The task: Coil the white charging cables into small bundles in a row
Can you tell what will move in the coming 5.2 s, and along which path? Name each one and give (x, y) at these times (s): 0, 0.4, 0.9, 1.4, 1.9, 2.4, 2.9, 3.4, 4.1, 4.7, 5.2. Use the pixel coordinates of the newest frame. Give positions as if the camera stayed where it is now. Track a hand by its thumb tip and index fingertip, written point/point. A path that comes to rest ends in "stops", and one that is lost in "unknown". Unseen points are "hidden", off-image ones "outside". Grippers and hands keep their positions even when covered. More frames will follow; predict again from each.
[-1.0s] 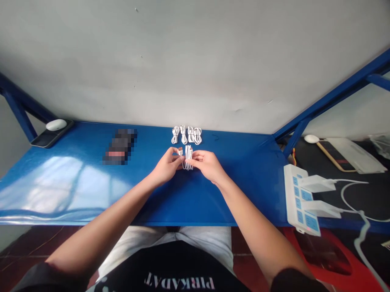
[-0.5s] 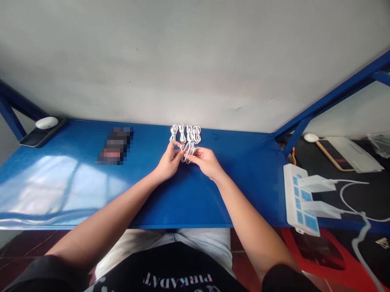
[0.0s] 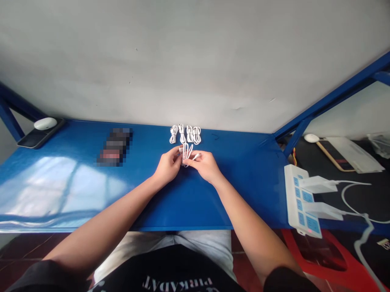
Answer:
white charging cable: (188, 154) (189, 155) (190, 158) (186, 157) (187, 156) (186, 156) (186, 156) (183, 154) (185, 147) (180, 148) (181, 152)
left hand: (184, 155)/(186, 147) (184, 153)/(186, 148) (191, 161)/(188, 153) (188, 158)/(192, 151) (191, 157)/(192, 155) (191, 162)/(194, 156) (190, 162)/(194, 157) (189, 160)/(191, 157) (187, 155)/(190, 153) (185, 154)/(187, 148) (188, 158)/(189, 154)
right hand: (183, 161)/(183, 157) (183, 159)/(184, 155) (183, 160)/(188, 161) (183, 160)/(185, 158) (184, 157)/(188, 154) (217, 137)/(214, 135) (220, 140)/(218, 142) (192, 153)/(193, 145) (182, 156)/(178, 155) (193, 148)/(198, 145) (188, 156)/(179, 152)

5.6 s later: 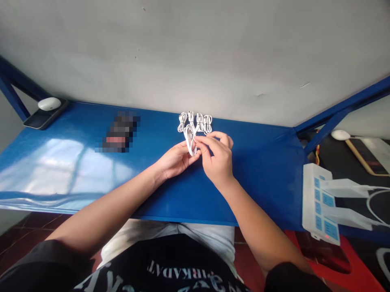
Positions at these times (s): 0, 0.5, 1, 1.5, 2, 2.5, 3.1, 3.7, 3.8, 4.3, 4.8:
white charging cable: (191, 141) (191, 141) (191, 141) (191, 142) (188, 142) (187, 140) (197, 143) (198, 140) (199, 140) stops
left hand: (197, 147)/(198, 141) (198, 147)/(199, 138) (199, 147)/(199, 143) (198, 146)/(200, 145) (193, 145)/(198, 139) (197, 144)/(199, 139) (198, 152)/(196, 135) (190, 141)/(197, 137) (190, 138)/(194, 133) (194, 143)/(198, 136) (196, 141)/(194, 136)
right hand: (202, 142)/(193, 139) (207, 140)/(206, 135) (198, 144)/(193, 140) (197, 144)/(191, 144) (187, 147)/(187, 145) (189, 145)/(190, 142) (194, 148)/(196, 145) (197, 143)/(198, 139) stops

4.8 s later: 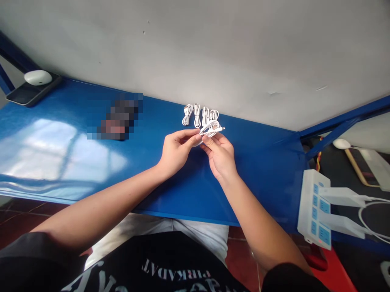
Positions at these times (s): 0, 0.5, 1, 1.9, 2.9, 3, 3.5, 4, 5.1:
white charging cable: (208, 132) (210, 133) (211, 134) (202, 140) (211, 137) (210, 138) (207, 143) (207, 140) (229, 121)
left hand: (203, 136)/(200, 130) (203, 138)/(204, 136) (207, 140)/(205, 136) (200, 138)/(194, 146) (202, 142)/(206, 138) (202, 142)/(204, 139) (197, 145)/(193, 140) (205, 144)/(201, 142) (186, 123)/(188, 118)
right hand: (203, 136)/(207, 132) (202, 137)/(206, 133) (203, 136)/(210, 130) (196, 143)/(200, 139) (204, 138)/(211, 131) (203, 139)/(209, 131) (200, 146)/(203, 140) (203, 139)/(206, 137) (229, 127)/(225, 125)

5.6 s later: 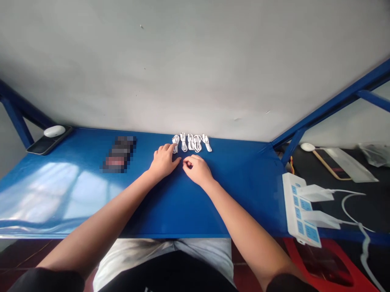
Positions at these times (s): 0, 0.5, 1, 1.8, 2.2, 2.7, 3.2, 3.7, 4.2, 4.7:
white charging cable: (175, 143) (175, 143) (175, 143) (174, 152) (184, 151) (188, 152) (185, 156) (182, 157) (186, 155) (183, 157)
left hand: (179, 158)/(177, 146) (180, 160)/(179, 150) (180, 160)/(180, 150) (174, 156)/(173, 150) (179, 155)/(178, 147) (181, 157)/(185, 150) (186, 160)/(186, 157) (186, 159)/(186, 158) (186, 161)/(189, 159) (186, 160)/(185, 160)
right hand: (187, 163)/(184, 166) (188, 162)/(185, 164) (189, 162)/(186, 164) (188, 162)/(186, 163) (187, 156)/(184, 161) (185, 162)/(185, 159) (187, 165)/(187, 157) (189, 162)/(188, 157) (190, 158)/(188, 162) (188, 160)/(186, 160)

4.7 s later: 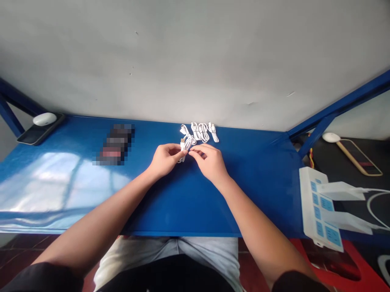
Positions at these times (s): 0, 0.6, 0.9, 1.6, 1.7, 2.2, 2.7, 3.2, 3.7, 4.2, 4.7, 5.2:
left hand: (189, 152)/(187, 151) (186, 147)/(187, 147) (189, 154)/(191, 153) (182, 138)/(195, 153) (182, 139)/(195, 154) (192, 151)/(190, 157) (190, 153)/(188, 154) (189, 159)/(188, 148) (198, 163)/(194, 153) (180, 145)/(194, 148) (194, 153)/(193, 149) (185, 147)/(183, 144)
right hand: (190, 152)/(188, 152) (189, 153)/(191, 158) (195, 151)/(197, 152) (196, 157)/(200, 159) (197, 156)/(201, 158) (202, 158)/(204, 160) (213, 144)/(213, 145) (230, 142)/(231, 140) (190, 153)/(193, 153) (190, 151)/(194, 151) (192, 148)/(192, 149) (192, 151)/(194, 153)

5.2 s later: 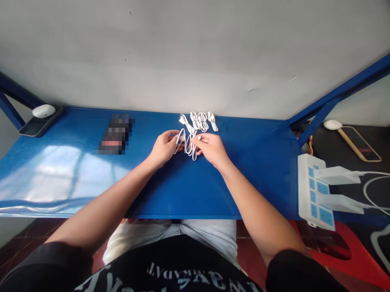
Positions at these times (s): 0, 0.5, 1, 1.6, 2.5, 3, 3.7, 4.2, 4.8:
white charging cable: (188, 144) (187, 145) (189, 148) (189, 148) (190, 152) (192, 151) (195, 150) (188, 144) (189, 145)
white charging cable: (186, 123) (186, 123) (186, 123) (186, 123) (186, 123) (186, 123) (186, 123) (186, 123) (190, 130)
left hand: (184, 136)/(182, 133) (177, 132)/(179, 129) (186, 142)/(184, 137) (177, 142)/(182, 136) (189, 149)/(191, 146) (196, 154)/(193, 150) (188, 154)/(196, 149) (188, 150)/(190, 138) (185, 147)/(189, 143)
right hand: (190, 139)/(192, 142) (191, 142)/(193, 145) (193, 145)/(194, 147) (198, 140)/(198, 139) (187, 147)/(190, 149) (193, 145)/(196, 143) (196, 152)/(193, 150) (195, 133)/(193, 129) (197, 136)/(198, 130)

